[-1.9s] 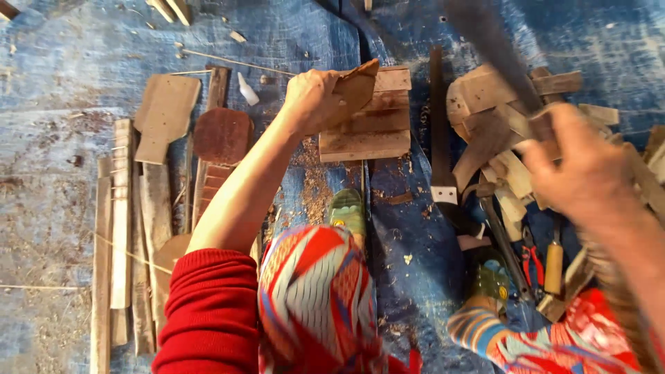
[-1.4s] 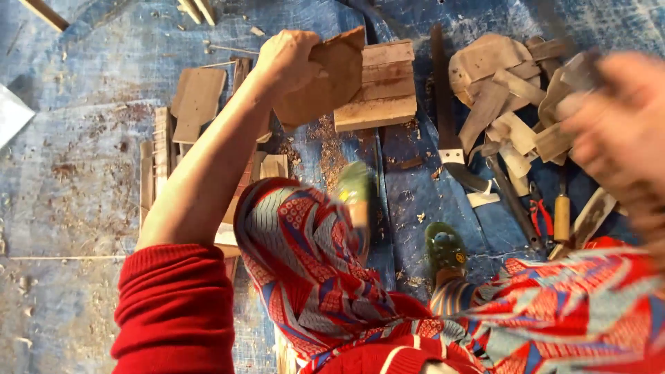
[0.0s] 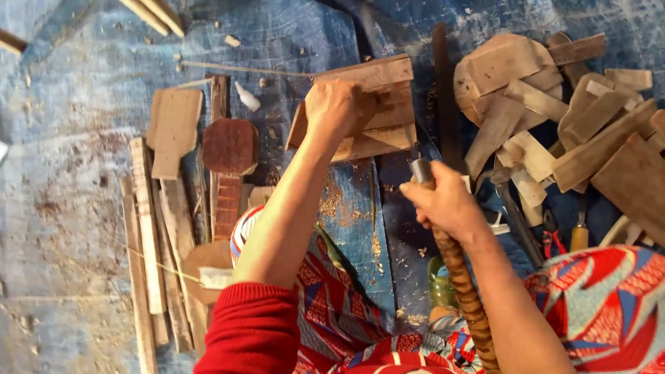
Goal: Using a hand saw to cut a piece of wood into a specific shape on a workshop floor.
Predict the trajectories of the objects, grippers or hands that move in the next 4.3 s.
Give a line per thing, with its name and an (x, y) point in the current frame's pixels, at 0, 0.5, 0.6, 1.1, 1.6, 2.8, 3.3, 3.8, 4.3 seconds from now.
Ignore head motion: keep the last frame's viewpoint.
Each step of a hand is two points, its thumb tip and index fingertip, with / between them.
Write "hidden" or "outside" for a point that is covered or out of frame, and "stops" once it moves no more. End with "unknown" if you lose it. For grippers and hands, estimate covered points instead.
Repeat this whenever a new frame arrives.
flat brown wooden board: (332, 117) (329, 115) (331, 115) (328, 108) (343, 108) stops
hooked billhook knife with ridged wooden handle: (421, 171) (418, 180) (421, 177) (415, 177) (420, 178) (423, 177) (424, 176) (422, 177) (434, 174)
left hand: (347, 97)/(347, 106) (357, 86)/(353, 98) (354, 90)/(353, 103) (357, 81)/(355, 99) (336, 86)/(340, 91) (338, 91)/(342, 92) (337, 84)/(339, 92) (342, 89)/(342, 89) (350, 97)/(342, 91)

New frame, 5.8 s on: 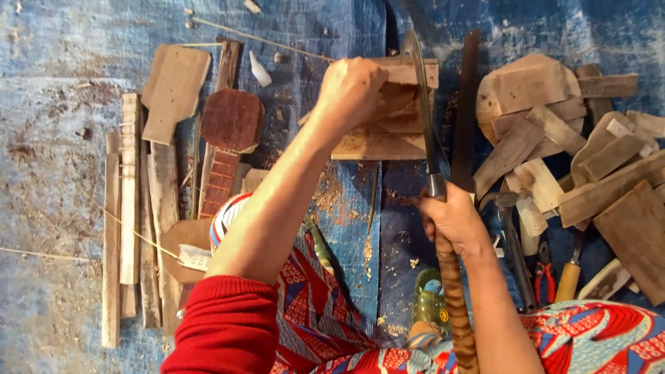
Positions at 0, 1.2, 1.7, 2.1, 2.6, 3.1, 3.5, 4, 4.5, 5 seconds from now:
flat brown wooden board: (366, 105) (369, 101) (376, 96) (385, 90) (368, 98) (358, 102) (360, 98) (358, 105) (359, 109) (358, 103)
hooked billhook knife with ridged wooden handle: (435, 186) (458, 192) (442, 190) (445, 192) (446, 189) (438, 191) (458, 191) (434, 188) (436, 189) (444, 183)
left hand: (392, 91)/(368, 84) (374, 86)/(370, 88) (364, 94)/(362, 57) (363, 85)/(361, 80) (358, 79)/(363, 71) (376, 75)/(370, 82) (380, 76)/(374, 85) stops
right hand: (419, 201)/(426, 201) (427, 208)/(433, 202) (424, 206)/(428, 204) (429, 205)/(433, 206) (427, 205)/(433, 206) (420, 207)/(427, 206) (427, 212)/(435, 207) (420, 203)/(423, 205) stops

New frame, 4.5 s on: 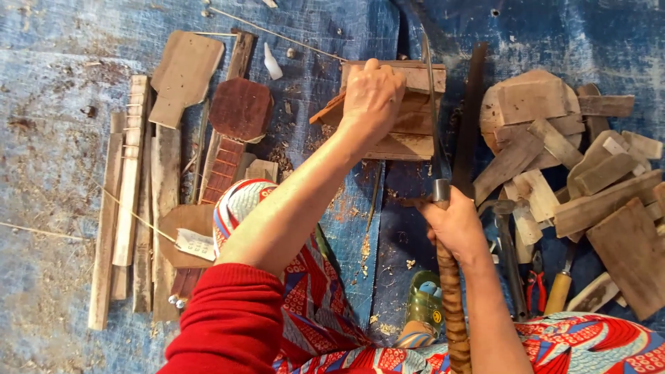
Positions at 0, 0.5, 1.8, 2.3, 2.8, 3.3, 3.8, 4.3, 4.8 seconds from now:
hooked billhook knife with ridged wooden handle: (441, 190) (450, 184) (441, 184) (445, 187) (442, 186) (436, 192) (436, 191) (467, 199) (441, 191)
left hand: (394, 82)/(385, 86) (393, 78)/(388, 84) (394, 79)/(386, 84) (391, 85)/(393, 80) (381, 91)/(386, 94) (384, 98)/(380, 112) (389, 100)/(387, 111) (394, 98)/(390, 108) (395, 97)/(389, 102)
right hand: (423, 204)/(429, 206) (426, 202)/(434, 201) (422, 201)/(426, 198) (427, 204)/(437, 200) (422, 203)/(428, 202) (416, 209)/(423, 207) (415, 203)/(426, 208) (434, 213)/(441, 210) (420, 210)/(424, 207)

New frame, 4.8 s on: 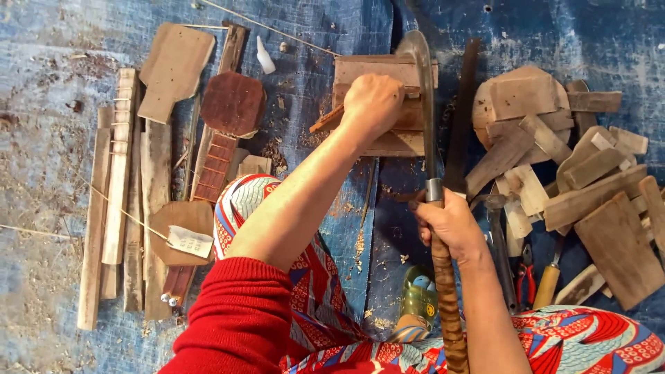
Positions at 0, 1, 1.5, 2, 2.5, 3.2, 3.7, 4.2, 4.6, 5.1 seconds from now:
hooked billhook knife with ridged wooden handle: (434, 190) (447, 195) (437, 191) (444, 196) (436, 191) (435, 193) (435, 194) (445, 192) (432, 191) (464, 198)
right hand: (413, 208)/(417, 206) (424, 214)/(430, 211) (421, 211)/(424, 208) (423, 214)/(432, 205) (418, 210)/(421, 210) (421, 209)/(419, 206) (413, 208)/(421, 207) (422, 213)/(429, 207) (415, 211)/(419, 214) (431, 218)/(441, 211)

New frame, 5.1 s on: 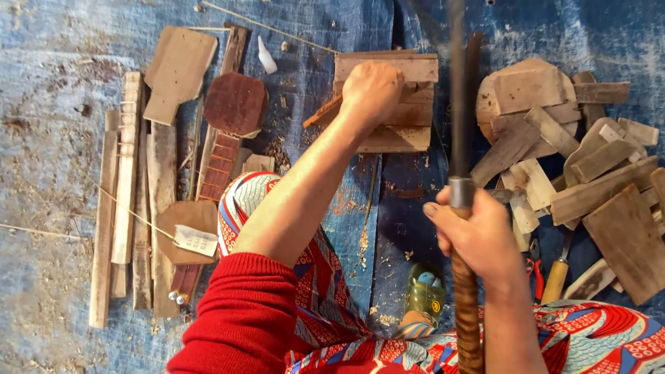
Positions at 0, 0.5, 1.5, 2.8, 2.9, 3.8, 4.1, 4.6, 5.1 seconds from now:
hooked billhook knife with ridged wooden handle: (461, 193) (431, 188) (430, 188) (429, 188) (431, 186) (431, 186) (465, 197) (428, 188) (428, 191)
right hand: (429, 214)/(439, 206) (413, 206)/(417, 203) (409, 205)/(415, 207) (412, 204)/(417, 207) (416, 204)/(417, 202) (410, 201)/(414, 204) (429, 215)/(437, 205) (411, 204)/(415, 202) (407, 205)/(415, 207)

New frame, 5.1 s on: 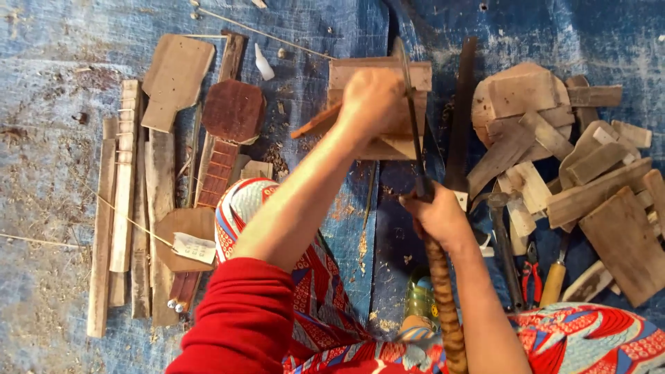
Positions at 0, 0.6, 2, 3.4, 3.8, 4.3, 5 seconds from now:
flat brown wooden board: (351, 112) (361, 115) (365, 112) (358, 114) (362, 111) (358, 116) (362, 111)
hooked billhook knife with ridged wooden handle: (424, 188) (432, 188) (446, 188) (429, 185) (432, 186) (428, 186) (434, 182)
right hand: (403, 203)/(411, 205) (411, 203)/(417, 202) (423, 206)/(427, 202) (410, 202)/(413, 201) (418, 205)/(423, 203) (409, 203)/(414, 203) (416, 195)/(421, 197)

